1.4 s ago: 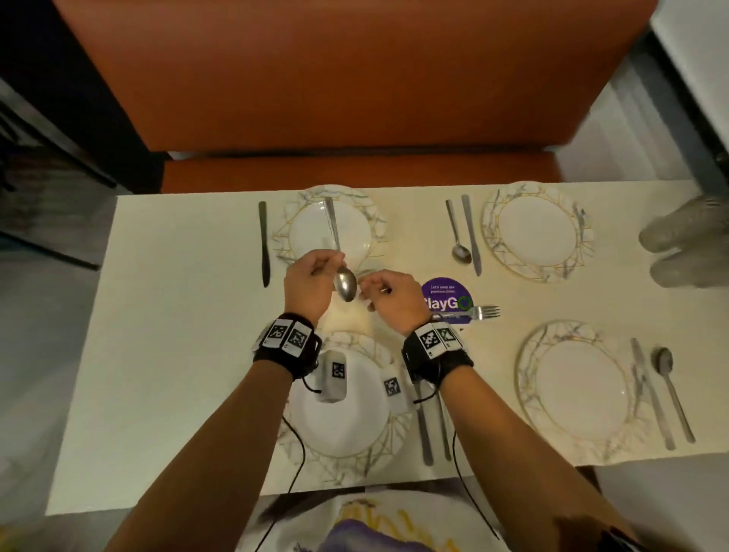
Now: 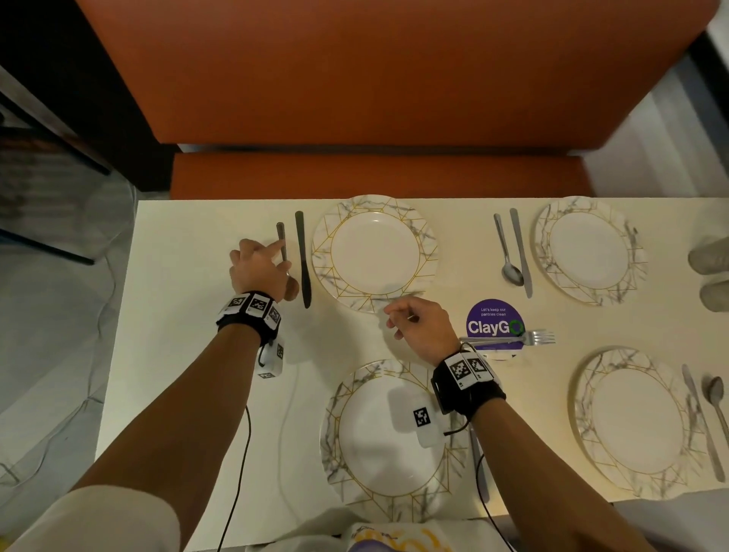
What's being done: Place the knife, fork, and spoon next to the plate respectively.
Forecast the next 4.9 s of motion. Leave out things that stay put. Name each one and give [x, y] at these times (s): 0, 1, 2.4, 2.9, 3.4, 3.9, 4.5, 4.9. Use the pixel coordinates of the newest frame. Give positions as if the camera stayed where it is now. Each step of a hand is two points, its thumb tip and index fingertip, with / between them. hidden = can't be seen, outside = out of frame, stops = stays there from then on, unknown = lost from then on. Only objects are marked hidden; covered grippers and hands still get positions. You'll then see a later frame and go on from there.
metal spoon: [285, 259] [284, 243] [285, 261] stops
bunch of metal forks: [513, 338] [513, 338] [513, 338] [519, 336] [520, 323] [496, 329] [401, 392] [382, 406]
metal fork: hidden hidden hidden hidden hidden hidden [392, 412] [304, 444]
left hand: [285, 264]/[278, 246] [303, 260]/[296, 237] [392, 281]/[395, 278] [507, 336]/[504, 323] [512, 331]/[510, 332] [506, 338]/[508, 339] [396, 406]/[394, 400] [302, 441]/[306, 437]
right hand: [398, 314]/[387, 313] [405, 313]/[395, 312] [471, 319]/[463, 317] [537, 334]/[542, 314] [553, 314]/[548, 313] [519, 320]/[510, 321] [413, 378]/[407, 377] [385, 393]/[380, 395]

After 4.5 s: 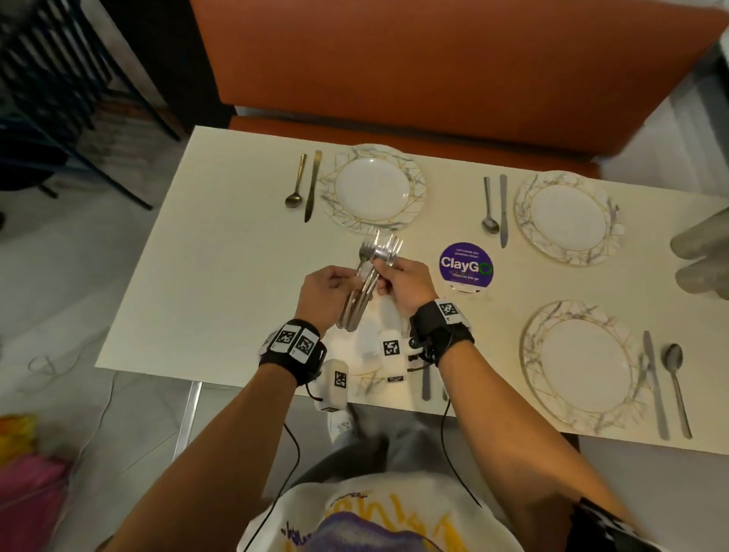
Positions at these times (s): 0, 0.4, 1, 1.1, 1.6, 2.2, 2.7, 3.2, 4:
bunch of metal forks: [367, 282] [353, 296] [357, 306] [359, 306] [381, 306] [510, 322] [558, 331] [551, 334] [567, 302]
metal fork: [354, 287] [282, 309] [283, 323] stops
metal fork: hidden hidden hidden hidden hidden [508, 325] [518, 342] [520, 352] [522, 363]
left hand: [357, 280]/[357, 279] [280, 307]/[285, 307] [276, 325]/[283, 324] [277, 325]/[281, 324] [342, 291]/[343, 290] [504, 316]/[499, 313] [504, 339]/[516, 340] [509, 347]/[517, 349] [587, 318]/[580, 318]
right hand: [377, 266]/[372, 265] [353, 279]/[349, 280] [355, 288]/[352, 292] [356, 289]/[354, 294] [383, 290]/[380, 294] [526, 301]/[520, 306] [578, 311]/[573, 317] [570, 315]/[566, 320] [591, 285]/[584, 287]

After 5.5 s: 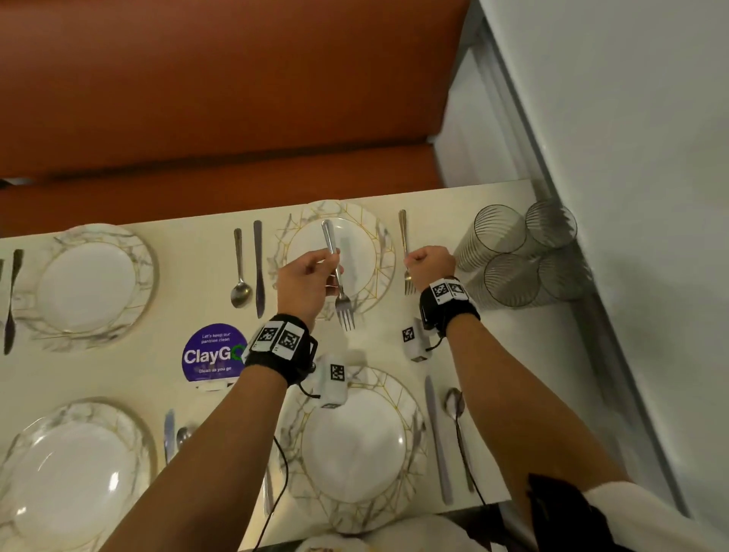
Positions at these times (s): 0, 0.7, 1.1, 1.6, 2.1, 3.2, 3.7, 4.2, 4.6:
metal fork: [337, 275] [337, 282] [332, 286] [286, 303] [133, 322] [171, 274] stops
ribbed drinking glass: [562, 277] [562, 277] [562, 277] [562, 277] [562, 277] [562, 277] [562, 277] [562, 277] [536, 277]
left hand: [334, 257]/[337, 256] [332, 265]/[336, 263] [326, 270]/[331, 265] [280, 289]/[283, 287] [125, 316]/[134, 318] [112, 357]/[123, 353] [145, 334]/[156, 332] [357, 317]/[368, 314] [516, 308]/[533, 261]
right hand: [412, 259]/[407, 263] [407, 254]/[406, 260] [405, 251]/[406, 255] [292, 296]/[294, 291] [147, 335]/[153, 329] [176, 277]/[186, 280] [201, 290]/[192, 288] [420, 295]/[406, 287] [564, 305]/[557, 255]

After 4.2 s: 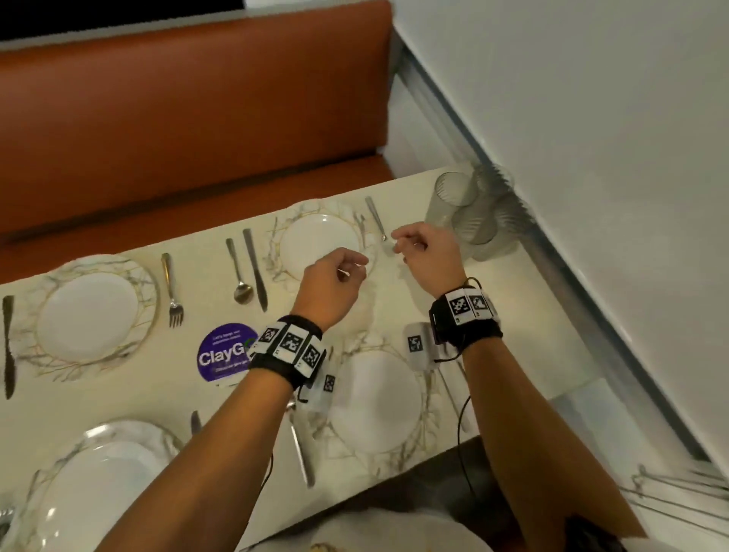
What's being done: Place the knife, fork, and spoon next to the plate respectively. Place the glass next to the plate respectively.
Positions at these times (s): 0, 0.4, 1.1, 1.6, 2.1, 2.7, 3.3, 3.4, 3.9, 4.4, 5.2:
ribbed drinking glass: [469, 231] [457, 236] [456, 248] [295, 276] [27, 383] outside outside stops
ribbed drinking glass: [505, 224] [487, 230] [489, 245] [336, 257] [143, 357] [142, 383] [141, 388] stops
ribbed drinking glass: [487, 189] [487, 189] [487, 189] [487, 189] [487, 189] [487, 189] [487, 189] [487, 189] [487, 189] [487, 189] [468, 201]
left hand: [357, 268]/[365, 264] [478, 241]/[482, 203] [477, 263]/[476, 211] [315, 287]/[281, 242] [26, 389]/outside outside [5, 420]/outside [3, 411]/outside [178, 299]/[175, 282] [436, 218]/[423, 195] [461, 212]/[437, 172]
right hand: [403, 243]/[391, 238] [513, 232]/[498, 196] [511, 247]/[499, 211] [334, 272]/[333, 223] [113, 396]/[92, 338] [123, 429]/[89, 378] [114, 440]/[90, 369] [99, 439]/[87, 361] [252, 303]/[249, 288] [476, 211]/[467, 201] [477, 201]/[482, 164]

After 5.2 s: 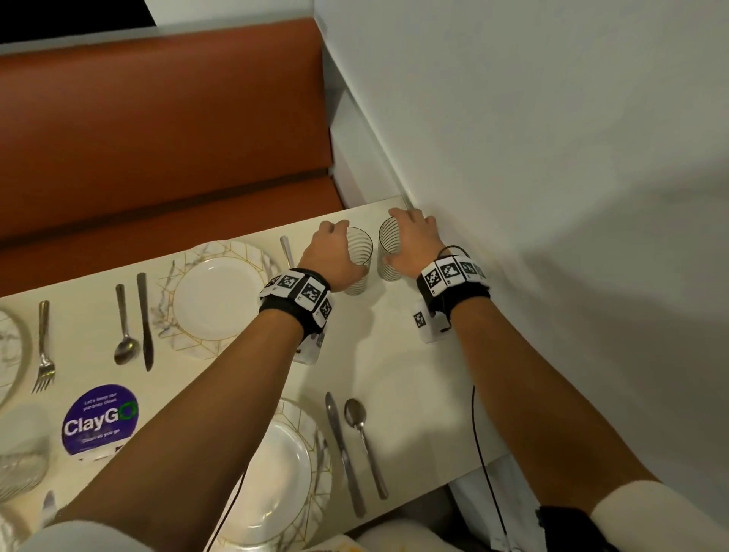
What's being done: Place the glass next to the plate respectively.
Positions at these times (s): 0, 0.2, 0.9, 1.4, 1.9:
ribbed drinking glass: [357, 257] [328, 263] [178, 356] [171, 362] [168, 364]
ribbed drinking glass: [392, 246] [374, 253] [278, 338] [301, 344] [306, 344]
left hand: [366, 269]/[345, 222] [341, 275]/[312, 230] [175, 387]/[135, 339] [168, 397]/[125, 351] [173, 399]/[116, 347]
right hand: [384, 257]/[395, 214] [361, 265]/[375, 218] [244, 377]/[250, 322] [277, 389]/[277, 335] [272, 379]/[284, 326]

